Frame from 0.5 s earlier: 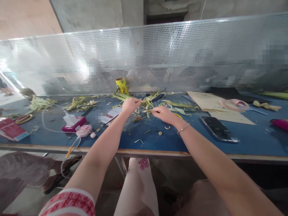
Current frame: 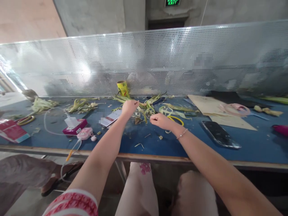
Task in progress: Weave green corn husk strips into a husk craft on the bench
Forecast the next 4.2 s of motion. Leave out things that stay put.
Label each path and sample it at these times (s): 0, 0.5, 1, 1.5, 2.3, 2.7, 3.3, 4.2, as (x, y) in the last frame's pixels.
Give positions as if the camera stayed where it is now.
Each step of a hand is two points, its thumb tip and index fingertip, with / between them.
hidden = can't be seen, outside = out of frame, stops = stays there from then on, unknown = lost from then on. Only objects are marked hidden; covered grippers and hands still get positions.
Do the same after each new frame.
green corn husk craft: (145, 112) (141, 116) (141, 113) (145, 111) (146, 111) (154, 106) (155, 106) (148, 106)
thin pale string: (144, 113) (141, 117) (141, 111) (142, 110) (142, 117) (152, 118) (153, 118) (150, 127)
left hand: (139, 101)/(137, 108) (140, 105)/(138, 112) (137, 105)/(132, 113) (136, 102)/(130, 109) (145, 104)/(136, 110) (157, 111)/(148, 117) (157, 110)/(148, 116) (156, 109)/(154, 110)
right hand: (152, 122)/(157, 122) (146, 130)/(152, 130) (146, 122)/(150, 123) (148, 115)/(150, 118) (149, 110)/(158, 114) (159, 107)/(166, 108) (160, 108)/(166, 107) (155, 114)/(158, 108)

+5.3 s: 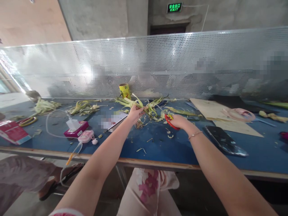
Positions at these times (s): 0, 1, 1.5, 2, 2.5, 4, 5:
green corn husk craft: (139, 106) (139, 104) (143, 106) (146, 107) (146, 107) (139, 103) (136, 104)
red and yellow scissors: (169, 119) (160, 118) (159, 118) (159, 118) (160, 118) (160, 118) (163, 116)
right hand: (168, 121)/(170, 124) (155, 121)/(162, 119) (154, 122)/(162, 119) (154, 122)/(161, 119) (155, 120)/(162, 121) (153, 119)/(162, 120) (159, 115)/(165, 119)

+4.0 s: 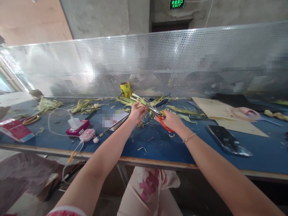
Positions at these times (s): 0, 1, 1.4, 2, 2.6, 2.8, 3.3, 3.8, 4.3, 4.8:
green corn husk craft: (140, 101) (137, 102) (134, 102) (130, 101) (134, 100) (135, 101) (138, 102) (141, 103) stops
red and yellow scissors: (161, 117) (164, 114) (165, 114) (163, 119) (166, 121) (165, 121) stops
thin pale string: (146, 121) (144, 120) (143, 119) (140, 116) (141, 116) (141, 117) (143, 120) (145, 122) (144, 123) (139, 138)
left hand: (147, 106)/(140, 103) (146, 104)/(140, 106) (143, 104)/(140, 104) (137, 102)/(135, 102) (138, 100)/(137, 102) (139, 100)/(138, 103) (141, 101)/(142, 104) (141, 101)/(145, 104) (139, 101)/(145, 103) (138, 102)/(144, 104)
right hand: (154, 118)/(163, 119) (160, 114)/(166, 118) (163, 115)/(166, 112) (157, 124)/(165, 122) (158, 120)/(164, 126) (159, 118)/(164, 128) (161, 113)/(164, 125) (164, 109)/(162, 128) (163, 109)/(163, 127) (164, 109)/(166, 126)

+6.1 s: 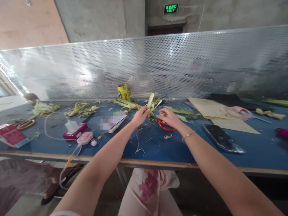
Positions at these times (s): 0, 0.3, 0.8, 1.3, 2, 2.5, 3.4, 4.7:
green corn husk craft: (150, 106) (154, 108) (154, 106) (153, 109) (154, 110) (151, 110) (152, 110) (156, 113)
left hand: (151, 111)/(150, 111) (153, 117)/(152, 114) (154, 115)/(151, 109) (153, 114)/(149, 109) (154, 113)/(153, 112) (152, 108)/(152, 111) (150, 108)/(153, 110) (155, 120)/(157, 118)
right hand: (157, 116)/(159, 114) (158, 110)/(159, 111) (158, 111)/(160, 108) (155, 116)/(156, 117) (163, 106)/(164, 108) (161, 108)/(166, 107) (154, 114)/(158, 117) (156, 111)/(154, 111)

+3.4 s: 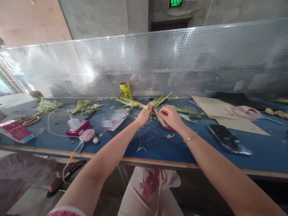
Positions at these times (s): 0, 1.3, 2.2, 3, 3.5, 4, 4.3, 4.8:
green corn husk craft: (154, 109) (158, 111) (151, 112) (155, 108) (153, 109) (155, 115) (154, 115) (153, 110)
left hand: (152, 106)/(155, 108) (157, 118)/(159, 116) (155, 113)/(154, 111) (154, 112)/(158, 110) (149, 104)/(154, 112) (156, 118)/(156, 116) (154, 118)/(155, 118) (153, 106)/(154, 112)
right hand: (156, 112)/(160, 116) (159, 109)/(157, 109) (158, 110)/(161, 117) (164, 109)/(162, 104) (155, 118)/(151, 118) (151, 118)/(148, 114) (152, 119)/(154, 119) (159, 111)/(159, 110)

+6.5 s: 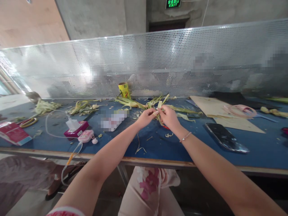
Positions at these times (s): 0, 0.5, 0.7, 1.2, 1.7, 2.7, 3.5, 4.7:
left hand: (160, 111)/(156, 116) (159, 111)/(156, 115) (156, 110)/(153, 113) (156, 111)/(153, 114) (158, 113)/(154, 115) (157, 114)/(154, 114) (160, 116)/(158, 119) (162, 121)/(159, 122)
right hand: (156, 109)/(159, 113) (159, 108)/(160, 111) (160, 110)/(160, 115) (158, 112)/(160, 116) (160, 109)/(163, 112) (160, 110)/(163, 107) (161, 112)/(159, 104) (160, 108)/(158, 111)

